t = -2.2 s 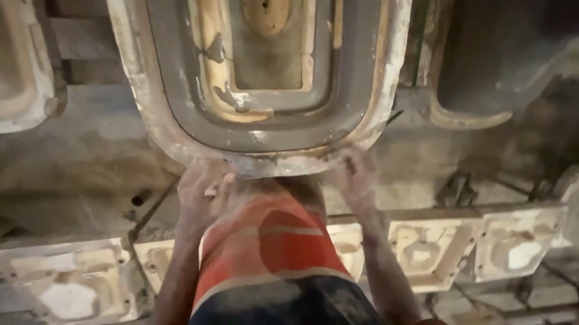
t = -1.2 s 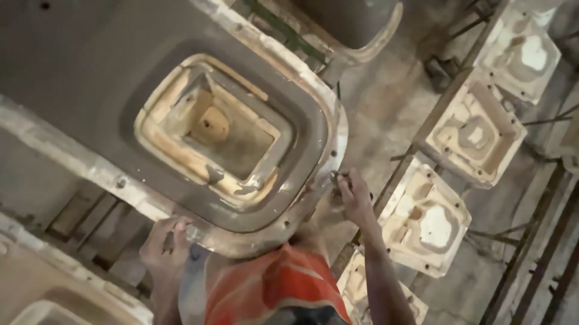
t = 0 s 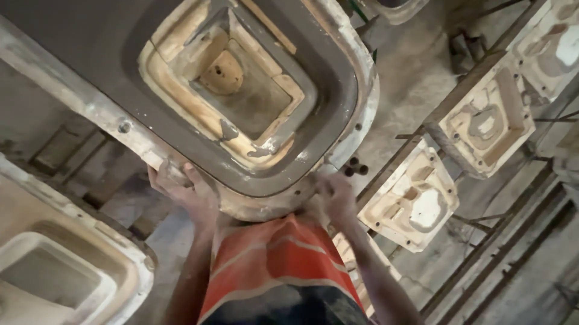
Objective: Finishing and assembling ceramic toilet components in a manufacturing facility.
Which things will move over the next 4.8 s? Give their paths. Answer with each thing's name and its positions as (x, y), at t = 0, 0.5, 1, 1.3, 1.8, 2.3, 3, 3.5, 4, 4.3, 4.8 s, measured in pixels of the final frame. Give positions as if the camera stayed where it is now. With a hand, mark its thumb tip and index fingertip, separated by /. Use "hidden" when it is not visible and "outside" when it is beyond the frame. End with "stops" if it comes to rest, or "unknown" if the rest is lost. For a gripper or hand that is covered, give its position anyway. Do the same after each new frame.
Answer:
small metal trimming knife: (320, 183) (307, 198) (302, 194) hidden hidden hidden (347, 125) (334, 146) (339, 132) (348, 118) (371, 112)
left hand: (190, 164)/(165, 160) (187, 166)/(166, 159) (185, 168)/(165, 161) (186, 168)/(169, 160) (184, 166)/(172, 160) (181, 168)/(171, 163) (324, 198)/(302, 208) (311, 187)/(290, 209) stops
right hand: (326, 179)/(327, 174) (319, 191)/(318, 183) (313, 191)/(318, 186) (323, 200)/(321, 191) (332, 175)/(329, 176) (327, 205)/(324, 197) (345, 132)/(339, 131) (331, 153)/(322, 157) (336, 139)/(325, 144) (348, 124)/(336, 130) (368, 123)/(358, 126)

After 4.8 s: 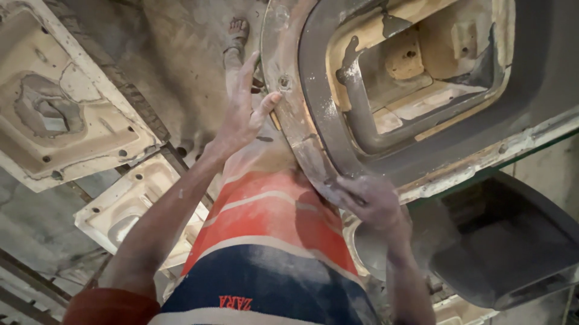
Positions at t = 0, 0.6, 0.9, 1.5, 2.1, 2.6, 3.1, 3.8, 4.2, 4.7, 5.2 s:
small metal trimming knife: (354, 196) (349, 181) (352, 178) (358, 187) (337, 183) outside outside outside outside outside outside
left hand: (278, 96)/(253, 53) (277, 98)/(251, 55) (278, 97)/(253, 53) (279, 96)/(254, 53) (270, 141)/(279, 132) outside outside outside outside outside outside
right hand: (337, 190)/(339, 178) (338, 173)/(339, 162) (342, 169)/(345, 158) (349, 179)/(351, 168) (323, 189)/(327, 187) outside/(186, 4) outside outside outside outside outside

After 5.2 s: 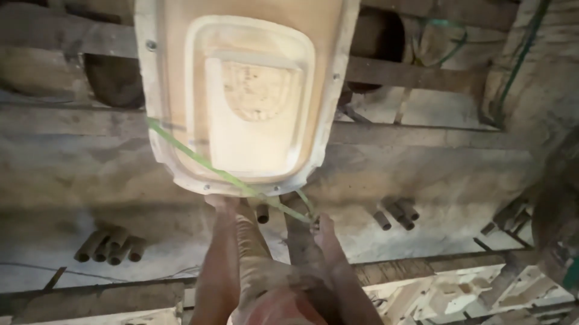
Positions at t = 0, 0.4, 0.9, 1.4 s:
small metal trimming knife: (316, 224) (329, 211) (349, 192) (288, 252)
light green plastic strap: (232, 179) (254, 175) (239, 177) (208, 191)
left hand: (217, 185)/(232, 174) (227, 186)/(242, 173) (218, 191)/(229, 175) (176, 194)/(191, 190)
right hand: (317, 215)/(315, 217) (381, 185)/(390, 182) (340, 193)/(346, 189) (280, 235)/(280, 230)

